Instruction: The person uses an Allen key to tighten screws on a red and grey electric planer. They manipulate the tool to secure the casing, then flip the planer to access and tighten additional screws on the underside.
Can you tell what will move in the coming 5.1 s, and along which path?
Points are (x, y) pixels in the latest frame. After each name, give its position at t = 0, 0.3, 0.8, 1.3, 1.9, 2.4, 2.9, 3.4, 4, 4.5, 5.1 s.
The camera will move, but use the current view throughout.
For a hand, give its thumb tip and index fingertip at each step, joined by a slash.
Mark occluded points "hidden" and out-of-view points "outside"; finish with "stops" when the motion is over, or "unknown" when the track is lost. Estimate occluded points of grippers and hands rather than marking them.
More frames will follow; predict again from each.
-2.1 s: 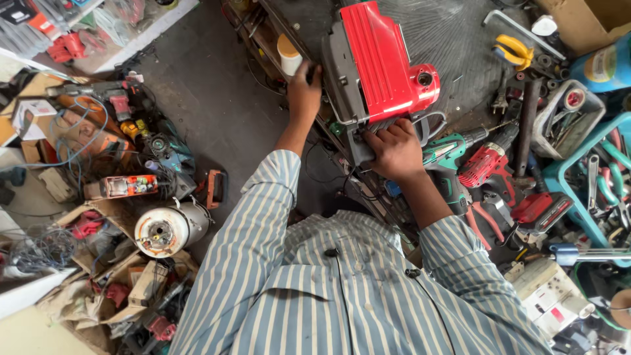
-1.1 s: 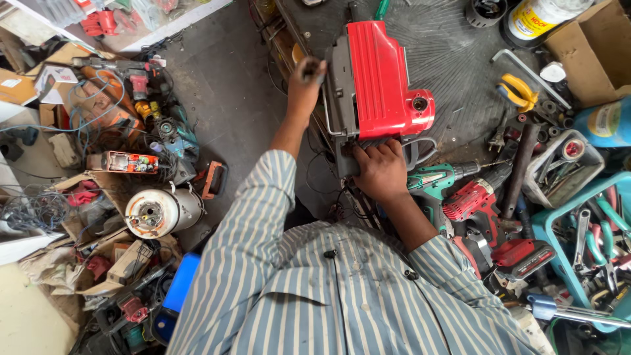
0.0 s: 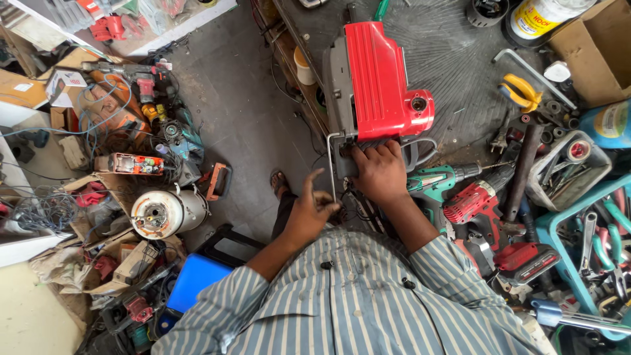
silver Allen key: (331, 166) (338, 154) (325, 124) (333, 169) (324, 113) (324, 116) (331, 164) (324, 111) (321, 146) (344, 135) (324, 138)
left hand: (337, 206)/(326, 178) (341, 158)/(342, 146) (324, 84)/(322, 79) (348, 213)/(345, 215) (327, 50)/(321, 45) (318, 82)/(320, 63) (338, 208)/(329, 183) (326, 48)/(319, 44) (326, 154)/(328, 164) (318, 114)/(300, 99) (322, 137)/(329, 140)
right hand: (354, 177)/(354, 151) (354, 176)/(354, 149) (356, 177)/(356, 152) (357, 178)/(356, 151) (361, 172)/(356, 152) (357, 176)/(356, 153) (360, 175)/(358, 151) (362, 172)/(356, 151) (361, 167)/(360, 154) (360, 162)/(362, 157) (360, 169)/(358, 153)

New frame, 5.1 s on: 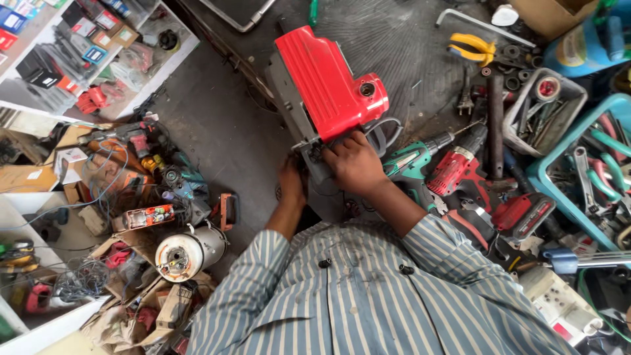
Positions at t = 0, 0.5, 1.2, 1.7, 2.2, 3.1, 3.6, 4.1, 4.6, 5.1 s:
red and grey electric planer: (321, 94) (314, 88) (311, 85) (310, 85) (309, 85) (323, 92) stops
silver Allen key: (298, 148) (293, 165) (279, 140) hidden hidden (301, 179) (281, 127) (302, 177) (282, 128) (302, 178)
left hand: (295, 148)/(303, 148) (298, 193)/(296, 176) (281, 116)/(284, 110) unknown
right hand: (334, 169)/(327, 155) (330, 164)/(331, 157) (321, 162)/(324, 159) unknown

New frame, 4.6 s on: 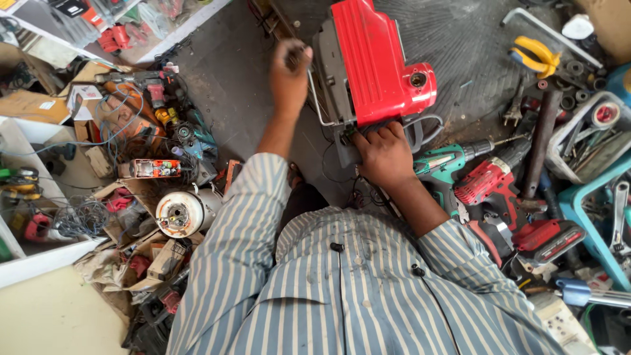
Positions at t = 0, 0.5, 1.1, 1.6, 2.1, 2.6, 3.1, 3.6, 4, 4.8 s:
silver Allen key: (317, 104) (329, 159) (324, 121) (322, 140) (325, 126) (326, 124) (323, 129) (323, 128) (318, 124) (311, 123)
small dark screw: hidden hidden hidden hidden hidden hidden (337, 123) (331, 123) (359, 84) (418, 3)
left hand: (311, 48)/(302, 44) (330, 188)/(336, 186) (316, 103)/(318, 98) (315, 158)/(328, 148) (320, 134)/(317, 132) (315, 139)/(324, 125) (327, 131)/(321, 125) (326, 131)/(322, 124) (317, 129)/(314, 123) (311, 126)/(311, 129)
right hand: (362, 160)/(356, 139) (361, 162)/(356, 137) (362, 159)/(357, 139) (360, 162)/(356, 136) (363, 159)/(357, 139) (362, 157)/(356, 137) (357, 166)/(353, 136) (337, 133)/(335, 118) (342, 129)/(336, 119) (418, 8)/outside

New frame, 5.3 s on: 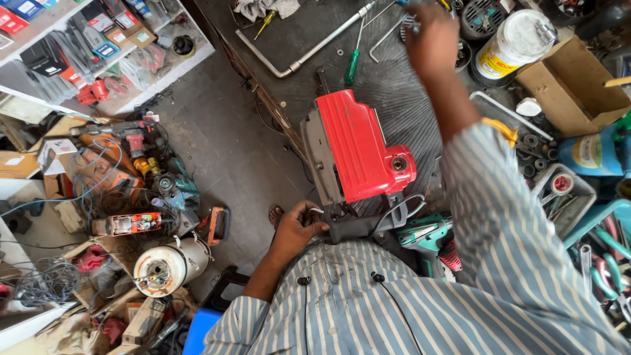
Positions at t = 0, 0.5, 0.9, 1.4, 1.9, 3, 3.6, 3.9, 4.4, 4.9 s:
red and grey electric planer: (353, 152) (360, 140) (360, 142) (360, 140) (361, 140) (362, 141) (361, 143) (362, 143) (357, 150) (357, 152)
silver Allen key: (315, 210) (326, 200) (316, 181) (319, 165) (322, 163) (323, 181) (310, 155) (311, 155) (314, 170) (333, 203)
left hand: (328, 226)/(318, 214) (327, 206)/(326, 196) (319, 186)/(319, 178) (322, 167)/(317, 162) (322, 167)/(316, 165) (320, 207)/(312, 185) (309, 156)/(301, 133) (305, 150)/(300, 133) (300, 162)/(298, 151) (343, 231)/(347, 223)
right hand: (396, 37)/(401, 16) (334, 223)/(327, 171) (348, 214)/(342, 171) (349, 211)/(345, 174) (349, 211)/(345, 175) (351, 209)/(357, 162) (350, 209)/(356, 163) (346, 214)/(363, 195) (353, 237)/(363, 227) (361, 242)/(366, 220)

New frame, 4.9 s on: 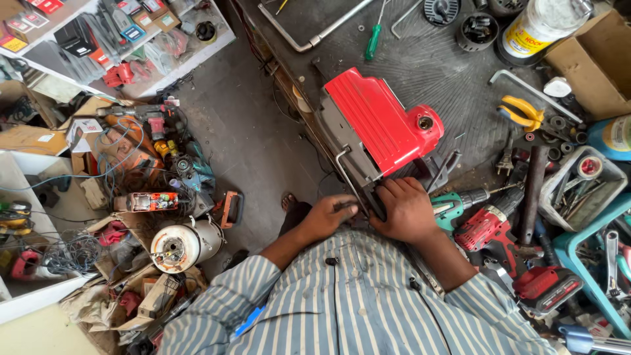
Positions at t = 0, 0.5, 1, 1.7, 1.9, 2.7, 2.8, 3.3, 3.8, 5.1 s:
silver Allen key: (347, 179) (319, 133) (343, 175) (335, 152) (344, 178) (339, 168) (347, 183) (331, 151) (348, 177) (337, 164)
left hand: (356, 207)/(361, 201) (322, 124)/(321, 109) (356, 207)/(361, 203) (328, 155)/(327, 149) (357, 212)/(363, 206) (352, 200)/(354, 195) (359, 220)/(364, 212) (318, 137)/(314, 120) (351, 197)/(359, 186) (347, 186)/(342, 181)
right hand: (374, 217)/(381, 194) (382, 227)/(375, 193) (384, 223)/(377, 189) (386, 214)/(378, 194) stops

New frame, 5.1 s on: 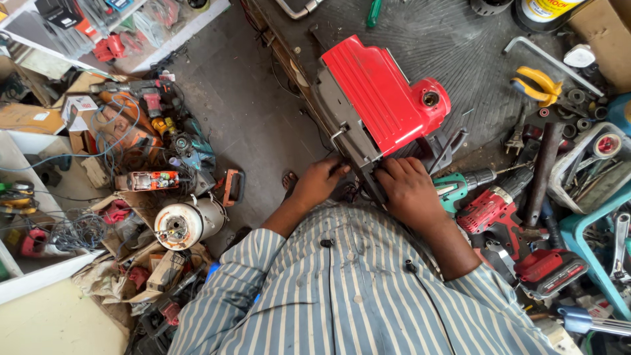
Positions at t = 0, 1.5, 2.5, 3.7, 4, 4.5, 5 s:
silver Allen key: (336, 143) (346, 161) (327, 145) (333, 141) (319, 154) (303, 144) (305, 144)
left hand: (346, 166)/(341, 160) (365, 192)/(365, 191) (321, 150)/(328, 160) (337, 151)/(337, 150) (307, 148)/(305, 144) (289, 148)/(279, 146) (290, 149)/(279, 149)
right hand: (386, 193)/(378, 173) (343, 137)/(347, 128) (345, 143)/(346, 130) (342, 141)/(340, 129) (344, 141)/(341, 124) (341, 185)/(338, 174) (322, 149)/(310, 143)

